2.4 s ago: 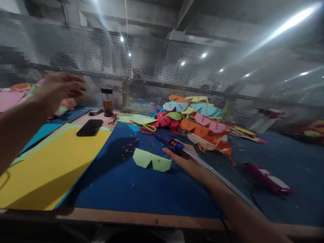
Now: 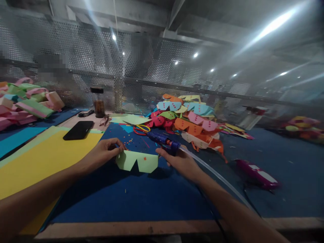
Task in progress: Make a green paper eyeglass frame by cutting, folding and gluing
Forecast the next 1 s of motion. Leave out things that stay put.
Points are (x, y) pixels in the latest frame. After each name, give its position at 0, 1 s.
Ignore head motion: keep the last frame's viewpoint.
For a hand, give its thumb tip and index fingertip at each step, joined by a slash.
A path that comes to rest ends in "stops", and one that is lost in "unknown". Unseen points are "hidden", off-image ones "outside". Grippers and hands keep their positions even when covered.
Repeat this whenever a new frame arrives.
green paper eyeglass frame: (137, 161) (126, 140)
blue hot glue gun: (165, 142) (161, 149)
left hand: (124, 149)/(123, 151) (114, 136)/(112, 137)

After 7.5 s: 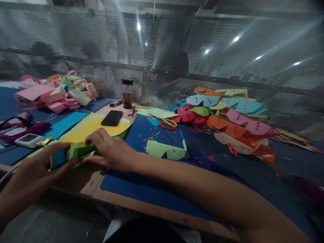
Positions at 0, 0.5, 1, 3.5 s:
right hand: (83, 159)/(86, 144) (88, 152)/(89, 150) (87, 154)/(93, 151) (103, 158)/(103, 157)

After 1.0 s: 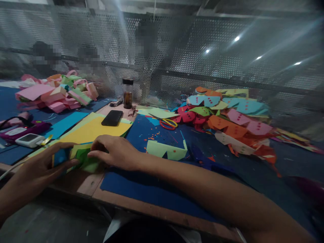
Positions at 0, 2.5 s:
right hand: (87, 154)/(93, 151) (103, 158)/(103, 157)

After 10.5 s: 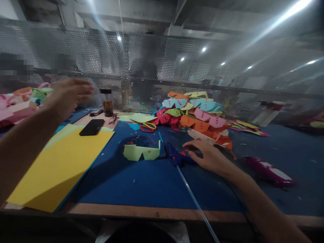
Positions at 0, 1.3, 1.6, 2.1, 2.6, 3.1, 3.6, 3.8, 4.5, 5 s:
green paper eyeglass frame: (142, 153) (134, 136) (132, 137) (131, 139) stops
blue hot glue gun: (175, 155) (187, 133) (167, 141) (159, 148) (158, 149) stops
left hand: (92, 87)/(98, 90) (130, 133)/(127, 136) (129, 135)/(126, 137) (129, 135)/(125, 138) (129, 136)/(126, 139) stops
right hand: (190, 151)/(183, 147) (176, 140)/(172, 138) (158, 146)/(159, 148) (153, 154)/(164, 159) (152, 155)/(165, 159) stops

